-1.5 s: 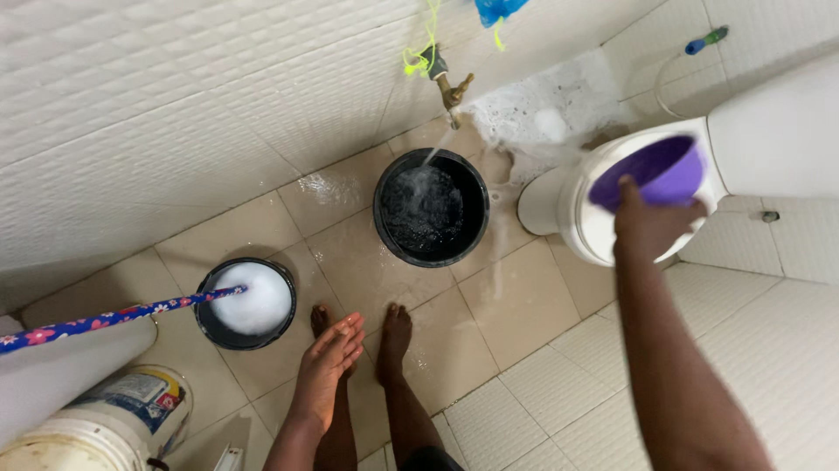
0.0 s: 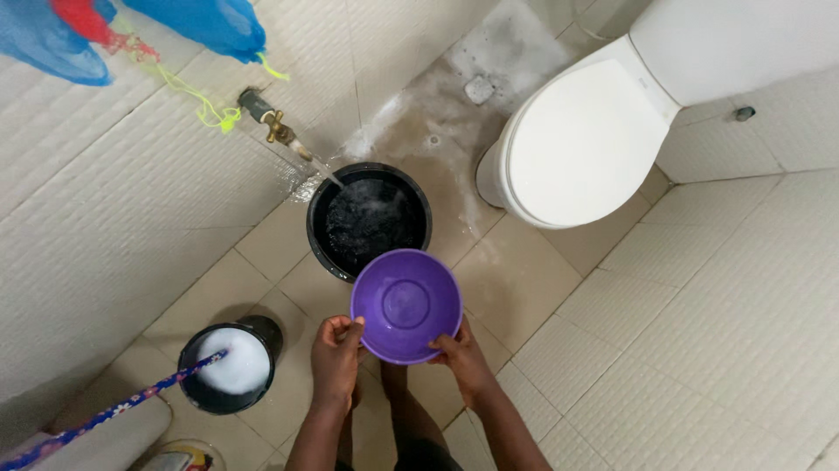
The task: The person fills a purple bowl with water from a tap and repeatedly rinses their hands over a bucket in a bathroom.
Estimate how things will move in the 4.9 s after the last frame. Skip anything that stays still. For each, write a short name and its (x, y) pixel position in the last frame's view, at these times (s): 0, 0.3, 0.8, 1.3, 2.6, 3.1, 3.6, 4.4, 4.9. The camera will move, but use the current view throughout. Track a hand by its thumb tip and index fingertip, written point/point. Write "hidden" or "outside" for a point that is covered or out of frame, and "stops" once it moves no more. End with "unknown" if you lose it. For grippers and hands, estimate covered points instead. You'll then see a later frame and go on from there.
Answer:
purple plastic bowl: (406, 306) (410, 302) (405, 293) (412, 261) (375, 204) (367, 234) (509, 293) (583, 355) (567, 334)
left hand: (359, 320)/(356, 323) (373, 327)/(371, 335) (364, 304)/(364, 316) (350, 282)/(339, 287) (325, 271)/(314, 264) (322, 257)/(332, 264) (475, 237)/(475, 234) (499, 270)/(494, 258) (487, 315)/(481, 304)
right hand: (430, 339)/(443, 306) (438, 319)/(445, 306) (424, 318)/(425, 314) (421, 287)/(434, 280) (387, 229)/(392, 197) (390, 251)/(400, 232) (519, 327)/(541, 319) (575, 387)/(568, 374) (559, 357)/(571, 372)

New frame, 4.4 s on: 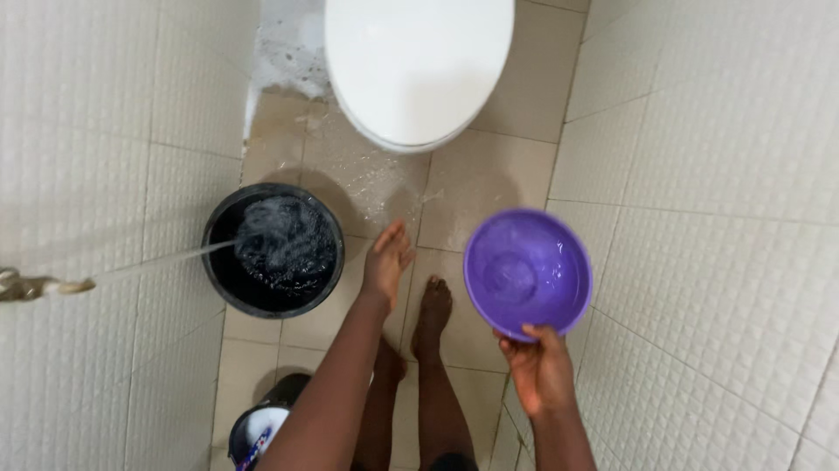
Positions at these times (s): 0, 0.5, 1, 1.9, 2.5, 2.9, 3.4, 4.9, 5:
purple plastic bowl: (527, 275) (524, 244) (519, 219) (599, 162) (474, 241) (360, 291) (240, 263) (271, 179) (269, 156)
left hand: (400, 234)/(397, 219) (423, 283)/(420, 270) (440, 279)/(438, 267) (424, 282)/(421, 272) (392, 276)/(395, 273) (316, 307)/(322, 313) (260, 285)/(248, 288) (241, 225)/(226, 218) (243, 206)/(228, 197)
right hand: (527, 322)/(526, 302) (523, 277)/(555, 277) (528, 254)/(539, 251) (565, 178)/(634, 189) (491, 258)/(517, 264) (383, 295)/(419, 285) (350, 340)/(375, 330) (354, 105)/(343, 118) (353, 94)/(343, 100)

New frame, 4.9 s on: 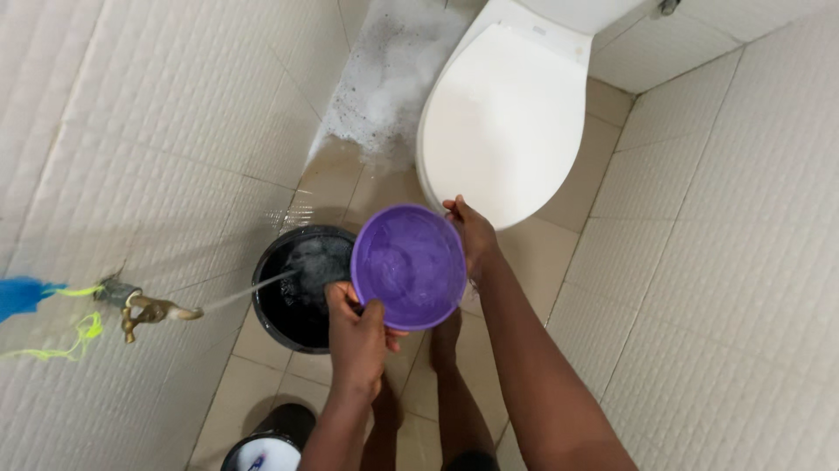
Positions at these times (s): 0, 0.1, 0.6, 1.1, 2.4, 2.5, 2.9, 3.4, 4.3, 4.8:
purple plastic bowl: (409, 267) (416, 250) (419, 180) (457, 162) (490, 38) (489, 34) (500, 80) (494, 207) (489, 227) (482, 246)
left hand: (378, 301)/(365, 292) (389, 288)/(376, 277) (396, 235)/(383, 226) (423, 230)/(414, 234) (413, 296)/(417, 294) (407, 298)/(412, 297) (388, 309)/(399, 307) (384, 315)/(397, 315) (379, 322)/(393, 322) (372, 324)/(389, 324)
right hand: (459, 201)/(447, 209) (461, 193)/(450, 195) (482, 153)/(455, 166) (481, 187)/(495, 171) (494, 43)/(505, 62) (499, 40)/(507, 64) (510, 115)/(500, 124) (504, 243)/(487, 236) (493, 272)/(478, 263) (489, 291)/(477, 280)

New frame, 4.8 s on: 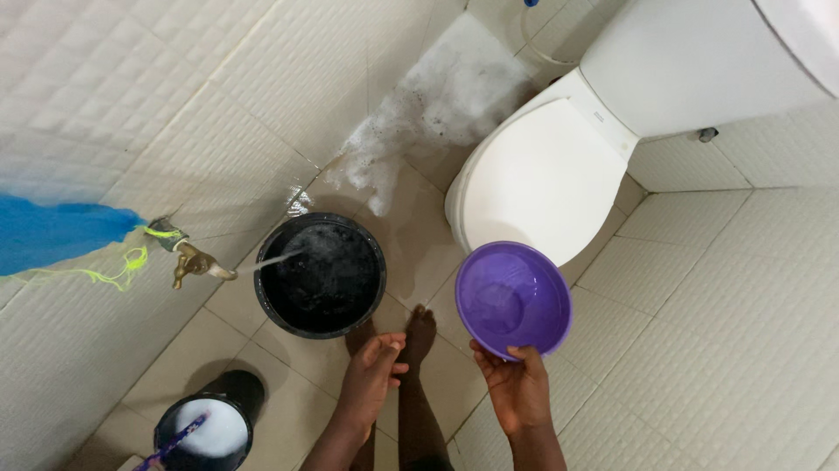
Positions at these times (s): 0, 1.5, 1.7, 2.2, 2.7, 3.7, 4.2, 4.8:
purple plastic bowl: (513, 300) (471, 358) (449, 326) (445, 312) (457, 361) (455, 274) (491, 278) (501, 197)
left hand: (395, 337)/(403, 339) (395, 341)/(402, 342) (398, 344)/(405, 343) (394, 347)/(402, 346) (391, 351)/(400, 349) (379, 351)/(388, 349) (386, 345)/(394, 344) (379, 347)/(387, 346)
right hand: (510, 343)/(495, 326) (473, 394)/(483, 380) (460, 353)/(476, 345) (456, 346)/(447, 338) (463, 381)/(482, 382) (483, 300)/(467, 292) (486, 294)/(539, 303) (482, 224)/(551, 217)

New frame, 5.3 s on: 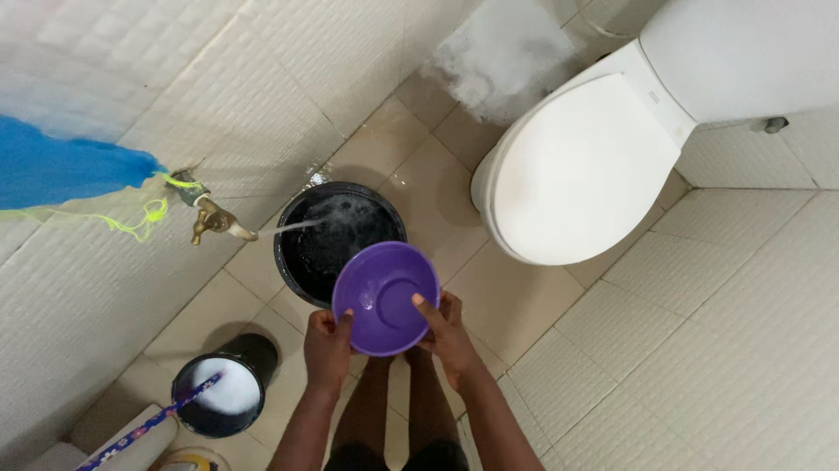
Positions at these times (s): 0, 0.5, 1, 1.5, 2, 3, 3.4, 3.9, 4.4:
purple plastic bowl: (385, 298) (339, 260) (358, 248) (350, 256) (364, 267) (403, 101) (491, 143) outside hidden
left hand: (350, 310)/(346, 314) (335, 278)/(316, 287) (349, 264)/(339, 261) (315, 269)/(309, 264) (331, 302)/(323, 292) (390, 165)/(370, 171) (468, 198)/(451, 193) (534, 143)/(509, 146) (527, 191)/(518, 200)
right hand: (420, 296)/(440, 291) (412, 338)/(436, 328) (429, 353)/(434, 353) (433, 350)/(435, 349) (471, 287)/(452, 293) outside (590, 145)/(528, 154) outside unknown

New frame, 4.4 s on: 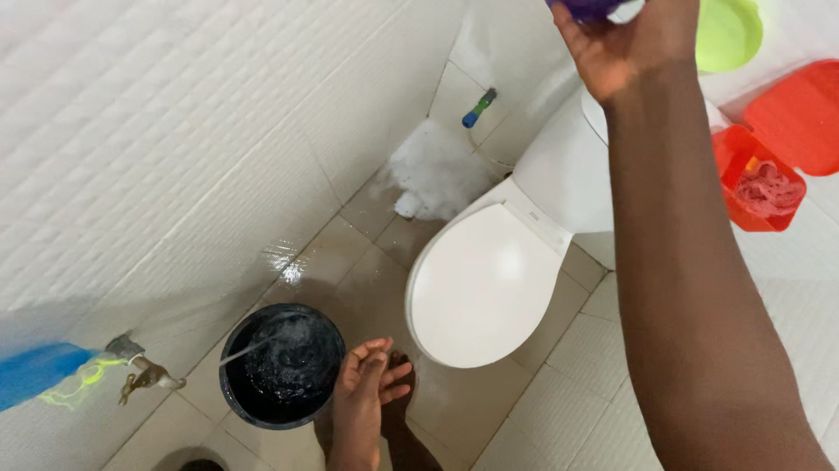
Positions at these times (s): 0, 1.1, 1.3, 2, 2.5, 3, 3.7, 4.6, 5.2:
purple plastic bowl: hidden outside outside (433, 350) (497, 193) (405, 280) (309, 385) (282, 382) (389, 458)
left hand: (377, 345)/(382, 345) (368, 392)/(372, 384) (369, 394)/(370, 385) (357, 404)/(355, 390) (354, 403)/(357, 391) (345, 403)/(346, 396) (285, 456)/(287, 448) outside (326, 431)/(327, 432)

